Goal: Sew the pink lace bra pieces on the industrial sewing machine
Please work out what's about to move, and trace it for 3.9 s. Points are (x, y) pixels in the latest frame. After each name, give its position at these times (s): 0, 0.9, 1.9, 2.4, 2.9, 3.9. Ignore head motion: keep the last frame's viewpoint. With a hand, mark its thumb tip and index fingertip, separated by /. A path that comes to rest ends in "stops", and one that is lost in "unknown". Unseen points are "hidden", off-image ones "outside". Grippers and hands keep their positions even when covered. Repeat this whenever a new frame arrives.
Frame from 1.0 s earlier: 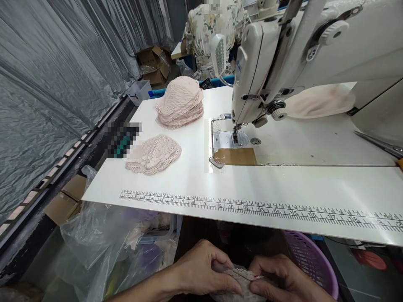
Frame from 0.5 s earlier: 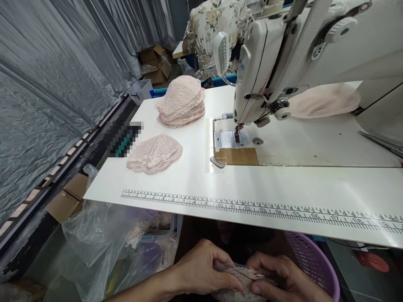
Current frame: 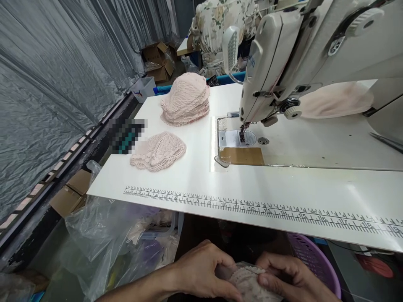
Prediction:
left hand: outside/(231, 294) outside/(241, 289) (257, 296)/(241, 288) (240, 283)/(247, 285) (241, 291)/(246, 290) outside/(250, 289)
right hand: (254, 273)/(263, 291) (256, 291)/(262, 287) (248, 281)/(259, 295) (254, 298)/(255, 301) (255, 291)/(262, 301) (260, 293)/outside

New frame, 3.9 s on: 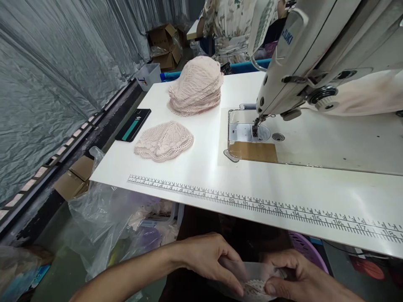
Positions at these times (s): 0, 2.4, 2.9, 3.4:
left hand: outside/(251, 283) outside/(233, 293) outside/(241, 290) (254, 295)/(231, 281)

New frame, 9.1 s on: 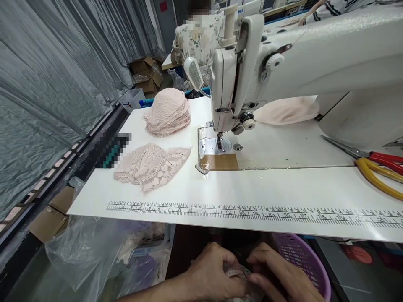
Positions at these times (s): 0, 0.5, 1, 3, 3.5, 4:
pink lace bra piece: (239, 282) (241, 284) (252, 285) (236, 280) (245, 277) (250, 277)
left hand: (249, 290)/(234, 286) (246, 287)/(231, 287) outside/(245, 294) (232, 259)/(236, 267) (242, 271)/(245, 273) (242, 273)/(246, 276)

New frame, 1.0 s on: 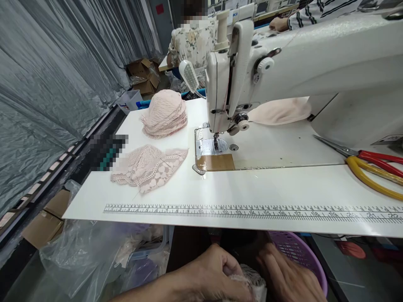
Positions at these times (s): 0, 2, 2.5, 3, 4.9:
pink lace bra piece: (251, 284) (235, 281) (243, 277) (247, 277) (237, 279)
left hand: outside/(243, 294) (230, 259)/(234, 268) (239, 271)/(243, 273) (240, 273)/(244, 276) (249, 293)/(234, 287)

